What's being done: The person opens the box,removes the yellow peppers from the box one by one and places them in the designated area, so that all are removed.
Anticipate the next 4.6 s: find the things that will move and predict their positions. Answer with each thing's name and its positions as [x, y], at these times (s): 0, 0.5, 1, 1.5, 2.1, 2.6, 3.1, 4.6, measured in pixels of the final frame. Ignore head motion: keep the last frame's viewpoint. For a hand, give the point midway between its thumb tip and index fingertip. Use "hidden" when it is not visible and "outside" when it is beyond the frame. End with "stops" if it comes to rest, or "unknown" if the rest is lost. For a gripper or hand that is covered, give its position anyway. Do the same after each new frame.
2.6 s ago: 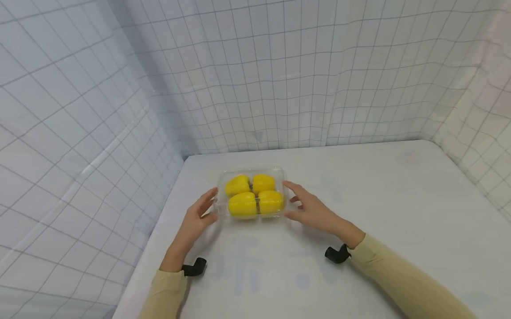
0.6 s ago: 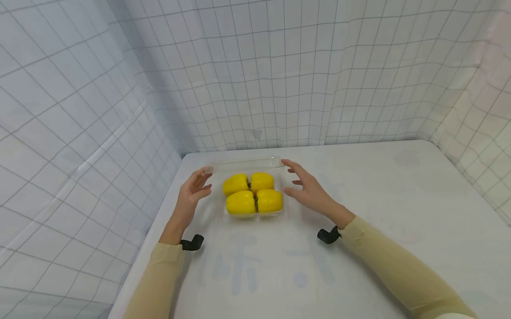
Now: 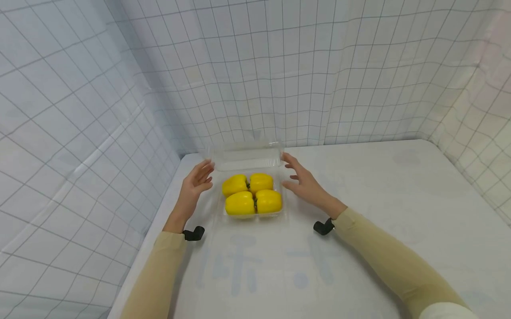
left hand: [203, 171] [204, 166] [209, 168] [211, 168] [213, 170] [212, 172] [212, 173] [203, 194]
right hand: [274, 167] [275, 163] [271, 163] [270, 162] [270, 163] [270, 165] [270, 165] [259, 191]

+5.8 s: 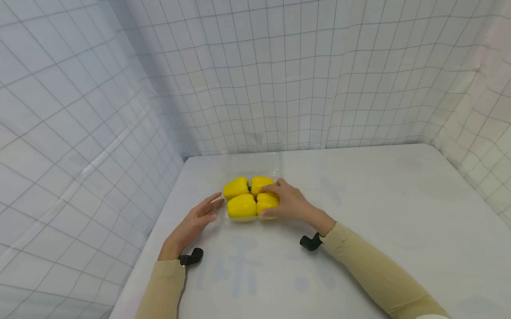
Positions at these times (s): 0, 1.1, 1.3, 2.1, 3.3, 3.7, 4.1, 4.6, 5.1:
yellow bell pepper: [269, 205] [269, 204] [269, 204] [269, 204] [270, 200] [271, 198] [273, 195] [275, 191] [281, 186]
right hand: [252, 204] [252, 203] [252, 203] [252, 199] [253, 197] [255, 195] [256, 192] [260, 189] [267, 187]

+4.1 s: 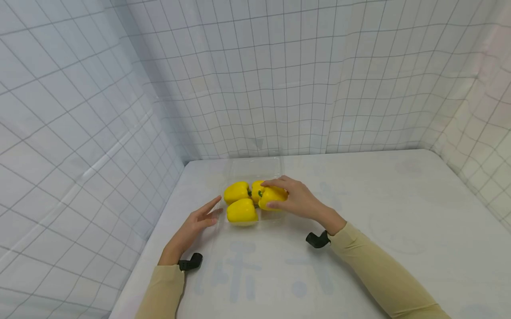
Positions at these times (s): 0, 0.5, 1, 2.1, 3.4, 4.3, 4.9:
yellow bell pepper: [273, 198] [276, 195] [281, 190] [294, 179] [302, 183] stops
right hand: [256, 196] [261, 193] [268, 191] [286, 182] [294, 181] [293, 182] [293, 176]

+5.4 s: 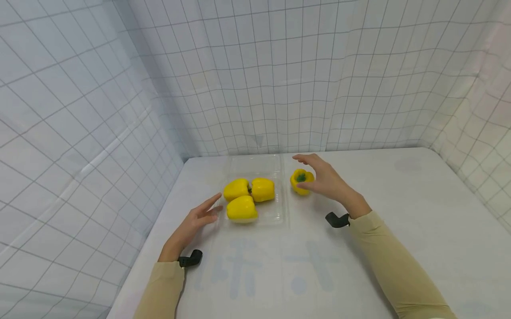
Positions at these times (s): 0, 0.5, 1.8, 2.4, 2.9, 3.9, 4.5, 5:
yellow bell pepper: [263, 190] [263, 190] [263, 190] [264, 190] [264, 191] [268, 187] [273, 187] [278, 188]
right hand: [287, 172] [278, 175] [251, 189] [251, 190] [251, 191] [256, 186] [263, 188] [268, 189]

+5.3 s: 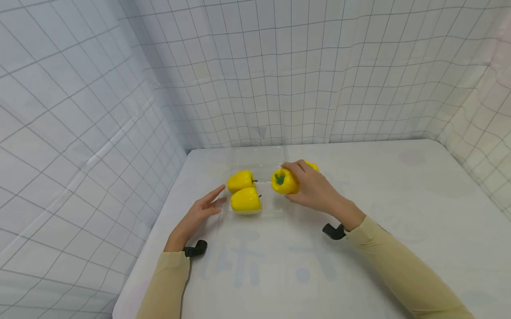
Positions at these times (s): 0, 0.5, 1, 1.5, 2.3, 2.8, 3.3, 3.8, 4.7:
yellow bell pepper: [285, 182] [291, 182] [298, 186] [304, 190] [307, 193] stops
right hand: [276, 182] [282, 184] [289, 186] [297, 190] stops

